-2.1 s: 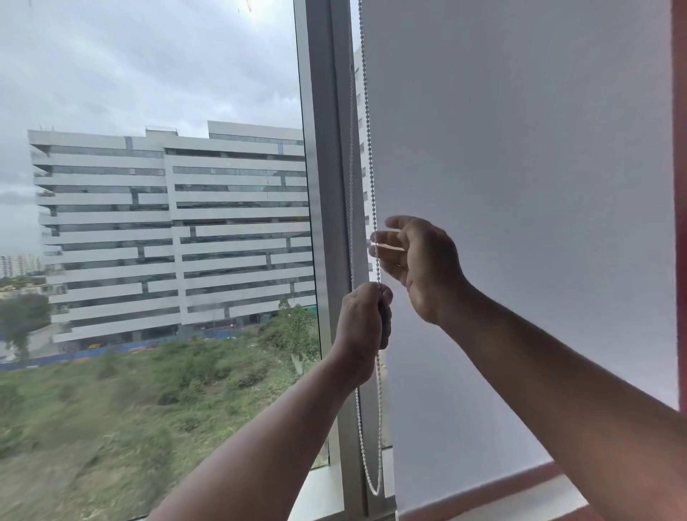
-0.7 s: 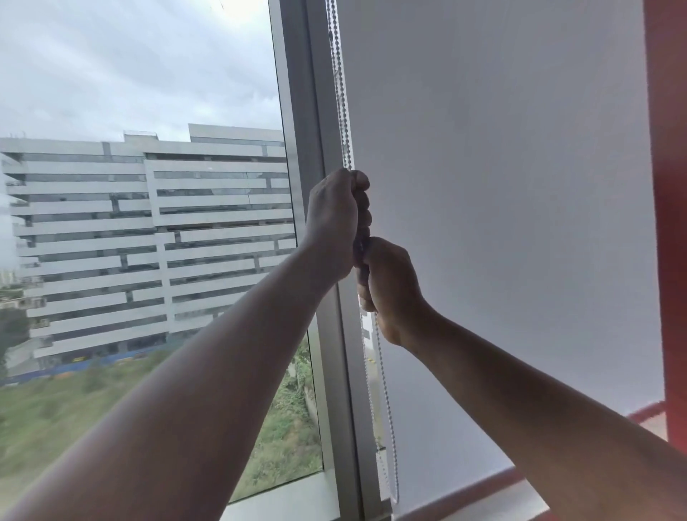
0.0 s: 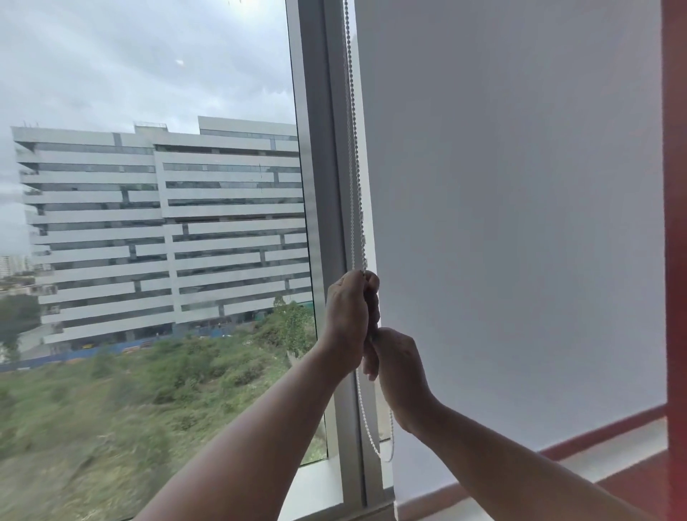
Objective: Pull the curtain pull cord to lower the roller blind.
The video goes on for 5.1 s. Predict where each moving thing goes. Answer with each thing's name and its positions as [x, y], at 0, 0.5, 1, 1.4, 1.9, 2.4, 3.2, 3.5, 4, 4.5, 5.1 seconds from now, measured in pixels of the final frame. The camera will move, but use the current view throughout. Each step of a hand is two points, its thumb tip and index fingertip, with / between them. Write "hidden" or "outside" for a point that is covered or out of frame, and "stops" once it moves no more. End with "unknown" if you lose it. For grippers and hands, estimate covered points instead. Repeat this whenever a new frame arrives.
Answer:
white beaded pull cord: [364, 269] [368, 256] [381, 239] [373, 214] [374, 238] [376, 258] [379, 214] [370, 176] [375, 221] [375, 195] [360, 149]
left hand: [362, 291]/[372, 296] [367, 288]/[371, 300] [347, 246]/[372, 252] [365, 155]/[390, 141] [371, 226]/[380, 227] [375, 268]/[380, 275] [365, 190]/[383, 193] [362, 97]/[381, 84] [372, 219]/[380, 225] [376, 210]/[382, 222] [348, 70]/[376, 56]
right hand: [375, 338]/[370, 365] [370, 222]/[347, 214] [385, 222]/[379, 219] [374, 213]/[374, 229] [379, 284]/[377, 300] [380, 328]/[378, 348] [387, 183]/[369, 187] [376, 180]/[372, 186] [379, 286]/[381, 310] [387, 158]/[362, 148] [356, 129]/[365, 144]

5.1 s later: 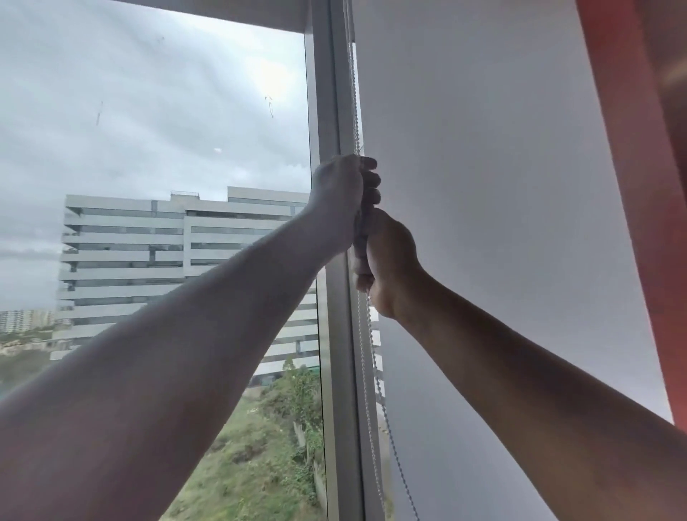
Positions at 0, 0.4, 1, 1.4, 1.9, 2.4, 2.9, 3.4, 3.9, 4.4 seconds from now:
white beaded pull cord: [363, 247] [368, 193] [368, 210] [367, 197] [363, 196] [380, 186] [375, 178] [372, 187] [368, 189] [375, 225]
left hand: [353, 185]/[376, 176] [363, 188]/[378, 179] [376, 242]/[376, 240] [362, 194]/[384, 191] [370, 206]/[382, 217] [361, 137]/[375, 136] [371, 139]/[381, 139] [372, 170]/[380, 172] [369, 187]/[386, 182] [375, 225]/[395, 230]
right hand: [359, 231]/[365, 249] [370, 239]/[371, 254] [379, 291]/[377, 311] [379, 306]/[381, 318] [378, 176]/[361, 172] [381, 187]/[371, 182] [381, 199]/[386, 210] [378, 225]/[382, 242] [376, 238]/[379, 260] [380, 284]/[382, 308]

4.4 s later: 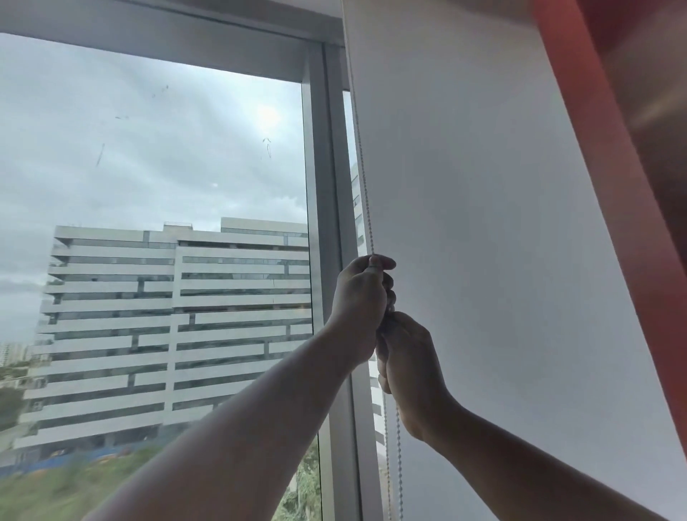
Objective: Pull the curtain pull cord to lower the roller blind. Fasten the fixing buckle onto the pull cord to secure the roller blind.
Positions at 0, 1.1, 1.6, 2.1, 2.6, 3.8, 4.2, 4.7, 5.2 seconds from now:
white beaded pull cord: [375, 269] [364, 440] [359, 482] [362, 495] [363, 514] outside outside outside [381, 518]
left hand: [374, 268]/[395, 273] [348, 500]/outside outside outside outside outside outside outside outside
right hand: [382, 328]/[384, 354] outside outside outside outside outside outside outside outside

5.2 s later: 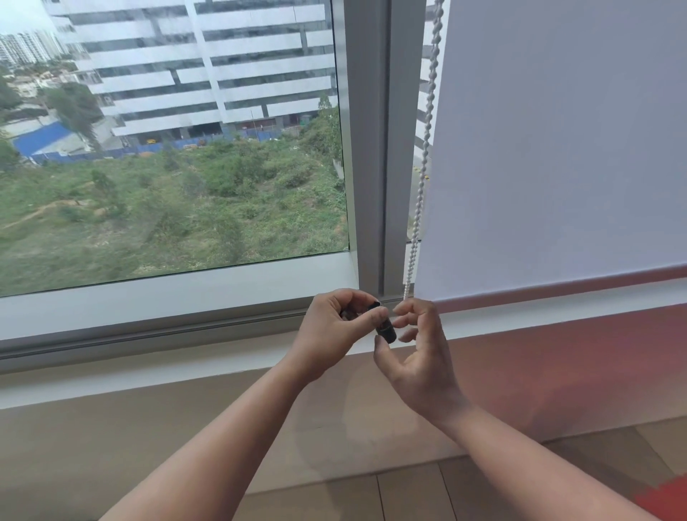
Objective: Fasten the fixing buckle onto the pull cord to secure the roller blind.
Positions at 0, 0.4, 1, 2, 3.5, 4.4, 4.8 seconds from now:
white beaded pull cord: [425, 150] [415, 147] [427, 145] [433, 149] [442, 148] [444, 154] [462, 152]
black plastic buckle: [383, 324] [412, 336] [426, 319] [421, 319] [437, 313] [443, 310] [450, 306]
small metal binder clip: [349, 315] [368, 320] [377, 308] [400, 295] [413, 291] [421, 298] [429, 295]
left hand: [385, 312]/[381, 311] [409, 316]/[403, 315] [374, 290]/[375, 289] [400, 292]/[399, 289] [401, 285]/[411, 282] [416, 286]/[425, 285] [424, 286]/[432, 282]
right hand: [381, 340]/[399, 312] [401, 338]/[417, 307] [409, 314]/[407, 291] [400, 308]/[405, 311] [426, 308]/[439, 304] [428, 311]/[435, 290] [435, 309]/[450, 294]

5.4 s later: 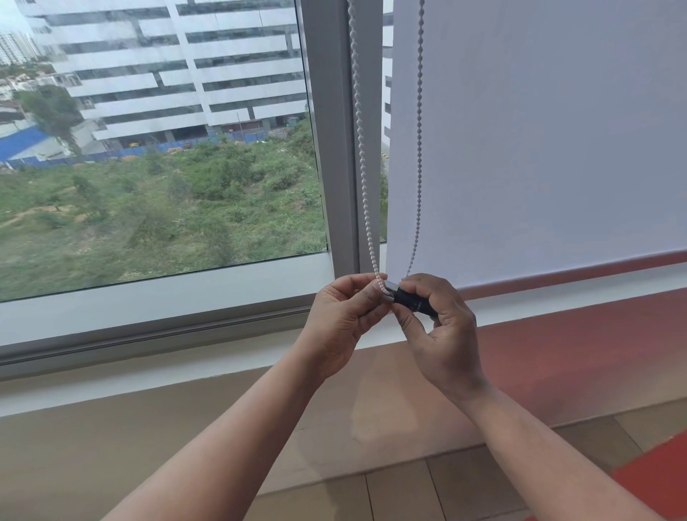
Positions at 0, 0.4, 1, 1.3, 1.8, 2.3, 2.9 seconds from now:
white beaded pull cord: [390, 156] [387, 157] [392, 158] [390, 159] [390, 158] [375, 152] [371, 144]
black plastic buckle: [414, 302] [411, 301] [408, 303] [408, 304] [398, 316] hidden hidden
small metal binder clip: [386, 293] [384, 291] [384, 293] [383, 296] [383, 298] [374, 292] [366, 287]
left hand: [382, 286]/[386, 282] [382, 288]/[387, 280] [381, 291]/[388, 279] [382, 293]/[392, 280] [384, 304]/[386, 285] [378, 304]/[372, 287] [372, 303]/[363, 277]
right hand: [397, 307]/[401, 286] [397, 306]/[403, 285] [393, 305]/[404, 290] [389, 307]/[404, 293] [381, 314]/[391, 300] [368, 307]/[377, 297] [363, 313]/[378, 288]

